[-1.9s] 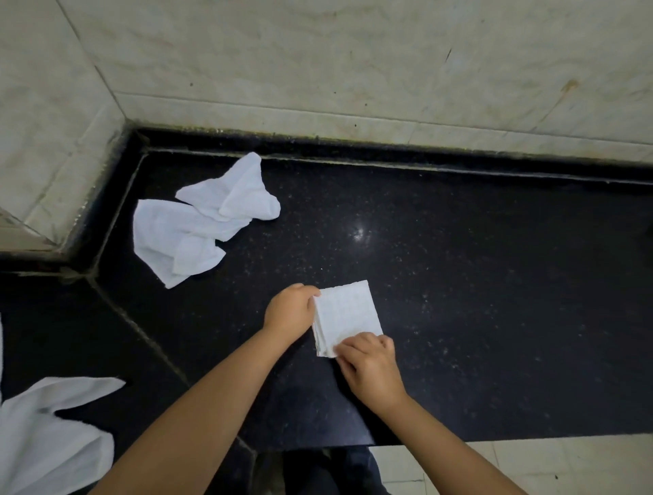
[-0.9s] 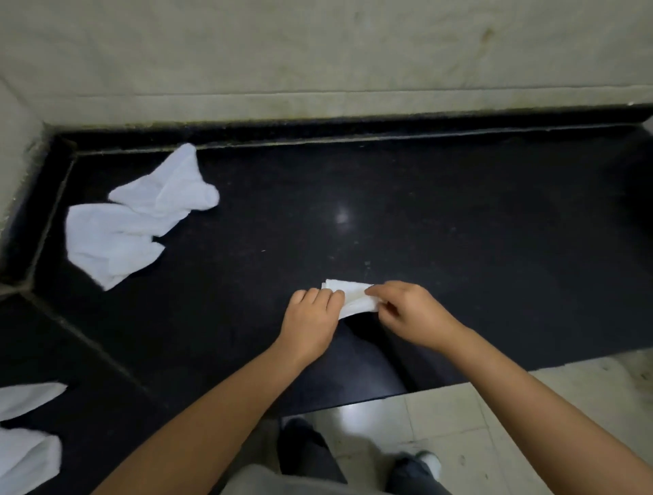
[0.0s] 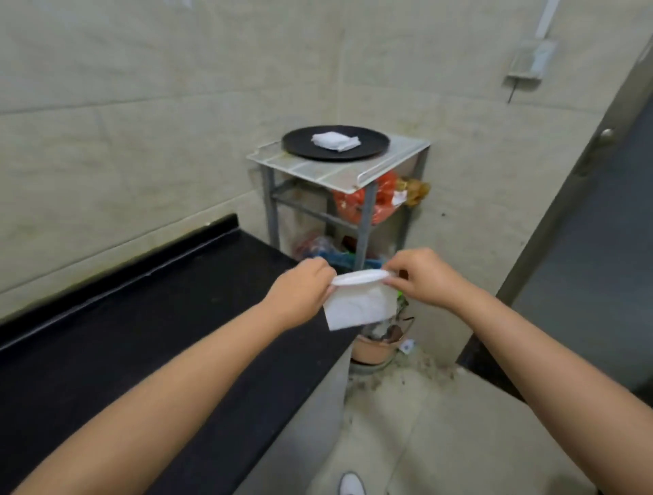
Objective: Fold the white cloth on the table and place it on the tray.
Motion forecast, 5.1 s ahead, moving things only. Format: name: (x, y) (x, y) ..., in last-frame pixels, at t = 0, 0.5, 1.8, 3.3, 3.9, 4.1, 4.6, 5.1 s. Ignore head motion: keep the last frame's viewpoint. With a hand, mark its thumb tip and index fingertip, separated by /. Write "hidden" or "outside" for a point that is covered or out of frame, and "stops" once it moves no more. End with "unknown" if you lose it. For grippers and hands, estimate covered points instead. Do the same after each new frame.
white cloth: (360, 300) (373, 147) (335, 135) hidden hidden hidden hidden hidden
left hand: (334, 285)/(323, 286) (354, 134)/(353, 135) (331, 146)/(322, 141) unknown
right hand: (380, 273)/(384, 272) (393, 125)/(387, 128) (353, 136)/(343, 139) unknown

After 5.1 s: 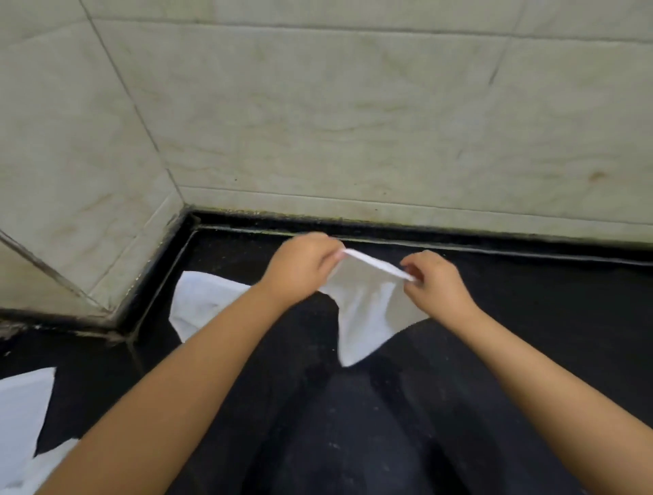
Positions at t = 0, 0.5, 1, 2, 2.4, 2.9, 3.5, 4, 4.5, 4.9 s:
white cloth: (369, 301) (427, 284) (402, 418) (396, 403) (412, 341) (410, 387) (412, 389) (403, 388) (373, 385) (374, 383)
left hand: (346, 246)/(340, 251) (354, 277)/(341, 283) (330, 420)/(324, 430) (336, 376)/(342, 362) (360, 327)/(348, 333) (356, 416)/(349, 410) (371, 385)/(355, 350) (359, 388)/(348, 353) (265, 409)/(255, 378) (322, 410)/(320, 377)
right hand: (408, 279)/(400, 261) (507, 300)/(493, 292) (464, 426)/(479, 450) (471, 413)/(463, 403) (490, 340)/(483, 338) (479, 414)/(485, 405) (480, 414)/(480, 413) (467, 393)/(474, 405) (343, 406)/(347, 402) (372, 423)/(372, 408)

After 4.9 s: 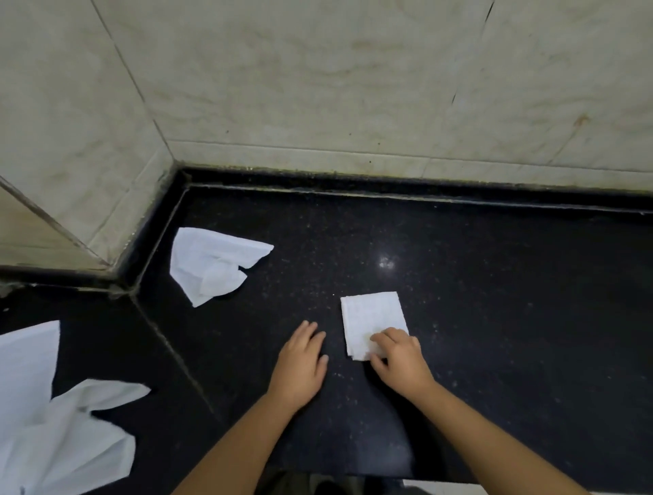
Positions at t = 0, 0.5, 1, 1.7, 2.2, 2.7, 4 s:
white cloth: (373, 322) (374, 328) (596, 440) outside outside outside outside
left hand: (327, 347)/(323, 319) (375, 355)/(367, 333) (511, 446)/(513, 436) outside outside outside outside
right hand: (373, 356)/(373, 344) (405, 356)/(396, 352) (609, 432)/(598, 433) outside outside outside outside

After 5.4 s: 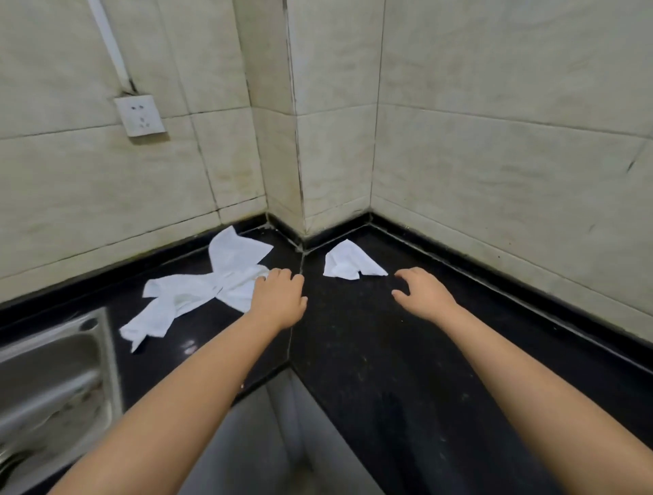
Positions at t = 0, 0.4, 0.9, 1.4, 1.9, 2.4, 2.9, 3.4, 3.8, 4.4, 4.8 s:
white cloth: (350, 261) (350, 261) (348, 263) (417, 265) (393, 360) (389, 378) (389, 386) (417, 329) (410, 369) (409, 371) (391, 350)
left hand: (306, 291)/(297, 278) (315, 267)/(311, 262) (340, 270)/(344, 258) (395, 226)/(397, 232) (353, 335)/(356, 338) (365, 325)/(355, 332) (362, 334)/(368, 326) (370, 294)/(372, 299) (348, 365)/(344, 360) (379, 349)/(387, 331) (368, 339)/(370, 316)
right hand: (392, 289)/(395, 272) (368, 278)/(375, 275) (365, 273)/(366, 278) (482, 255)/(482, 254) (437, 406)/(434, 415) (454, 388)/(447, 387) (454, 395)/(450, 393) (472, 352)/(471, 354) (442, 428)/(450, 427) (455, 423)/(453, 427) (422, 341)/(418, 342)

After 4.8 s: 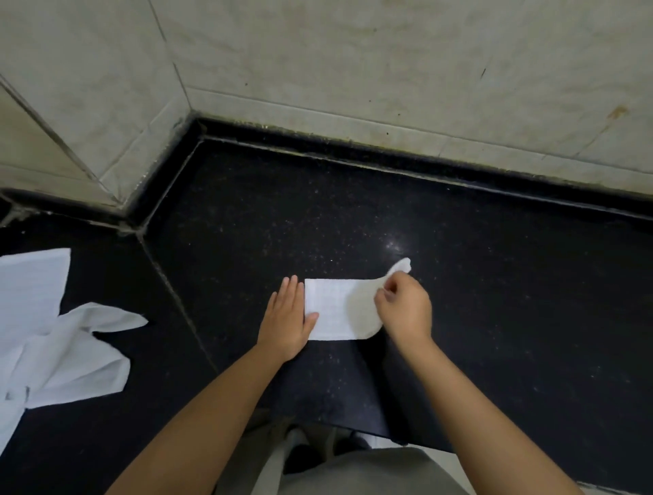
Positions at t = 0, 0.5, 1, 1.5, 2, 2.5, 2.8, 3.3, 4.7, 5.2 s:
white cloth: (347, 307) (341, 303) (337, 306) (340, 307) (650, 456) outside outside outside outside hidden
left hand: (314, 308)/(297, 277) (265, 330)/(245, 304) (283, 339)/(278, 314) (328, 368)/(326, 339) outside/(633, 439) outside outside outside outside unknown
right hand: (387, 290)/(386, 295) (322, 327)/(318, 329) (340, 348)/(327, 322) (372, 331)/(360, 323) outside outside unknown

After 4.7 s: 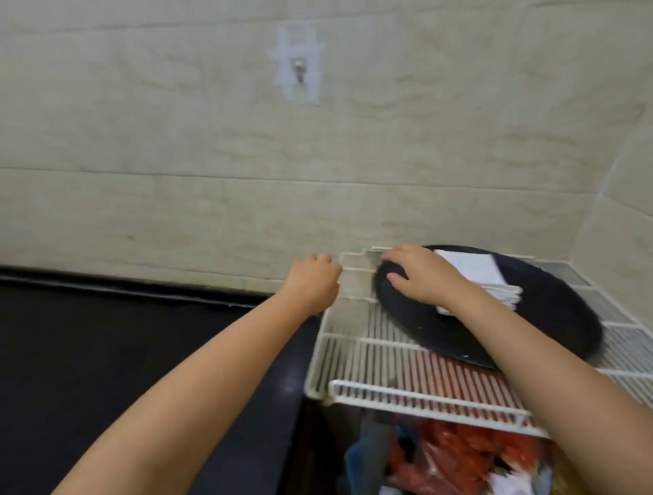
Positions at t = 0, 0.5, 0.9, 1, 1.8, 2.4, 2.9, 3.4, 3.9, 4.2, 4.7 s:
left hand: (335, 277)/(332, 268) outside outside outside outside outside outside outside outside outside outside
right hand: (389, 270)/(380, 252) outside outside outside outside outside outside outside outside outside outside

